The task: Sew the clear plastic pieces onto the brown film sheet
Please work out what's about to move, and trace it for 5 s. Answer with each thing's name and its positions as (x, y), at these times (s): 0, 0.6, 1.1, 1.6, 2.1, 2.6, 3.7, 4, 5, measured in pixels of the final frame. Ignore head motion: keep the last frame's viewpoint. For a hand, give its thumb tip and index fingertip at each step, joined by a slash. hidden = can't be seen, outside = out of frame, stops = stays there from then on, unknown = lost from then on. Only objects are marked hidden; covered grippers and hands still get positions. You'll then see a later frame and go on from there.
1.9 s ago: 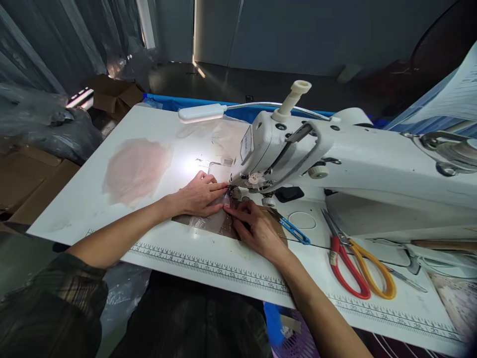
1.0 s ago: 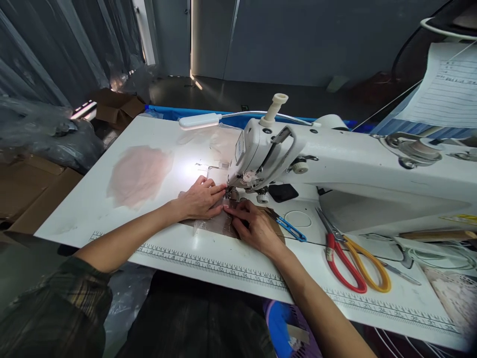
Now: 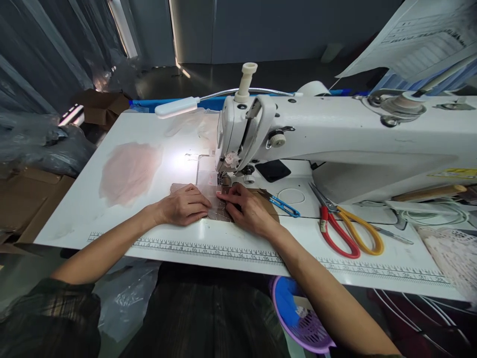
sheer pinkish clear piece: (209, 197) (210, 194) (200, 189) (202, 188) (203, 183) (203, 178) (202, 163) (204, 157) (205, 141)
left hand: (207, 211)/(207, 214) (205, 218)/(210, 217) (203, 220)/(206, 219) (204, 217)/(208, 211) (209, 214)/(211, 201) (212, 209)/(213, 193) (215, 204)/(214, 183) (214, 200)/(217, 177) (169, 157)/(176, 150)
right hand: (228, 202)/(215, 196) (228, 202)/(216, 195) (230, 202)/(219, 195) (227, 199)/(219, 189) (227, 198)/(218, 189) (229, 199)/(219, 190) (233, 183)/(236, 185) (241, 183)/(244, 180) unknown

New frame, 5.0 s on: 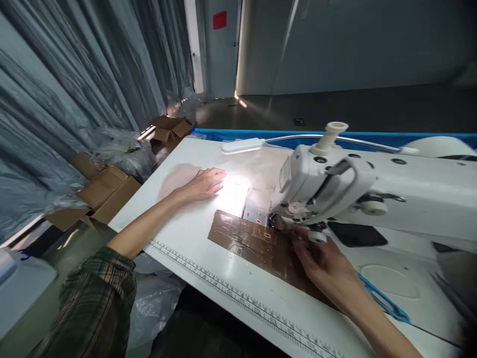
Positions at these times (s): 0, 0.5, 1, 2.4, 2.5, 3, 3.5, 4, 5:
sheer pinkish clear piece: (183, 185) (184, 188) (183, 189) (257, 279) (247, 275) (242, 235) (258, 244) (248, 247) (242, 229)
left hand: (220, 185)/(226, 179) (177, 195)/(176, 196) (175, 187)/(172, 193) (256, 235)/(255, 233) (244, 210)/(244, 212) (248, 194)/(247, 197) (260, 216)/(259, 220) (251, 237)/(255, 243) (253, 193)/(263, 194)

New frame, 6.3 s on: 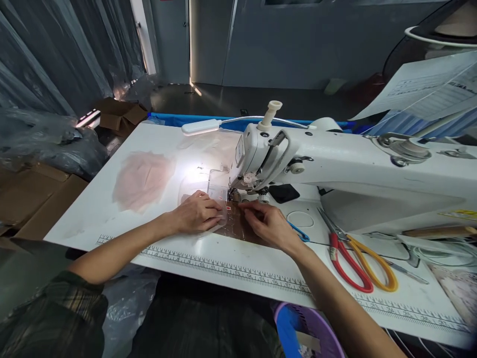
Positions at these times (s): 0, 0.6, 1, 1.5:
left hand: (221, 219)/(220, 216) (223, 232)/(214, 230) (220, 225)/(213, 230) (220, 226)/(219, 227)
right hand: (245, 211)/(236, 208) (233, 213)/(223, 204) stops

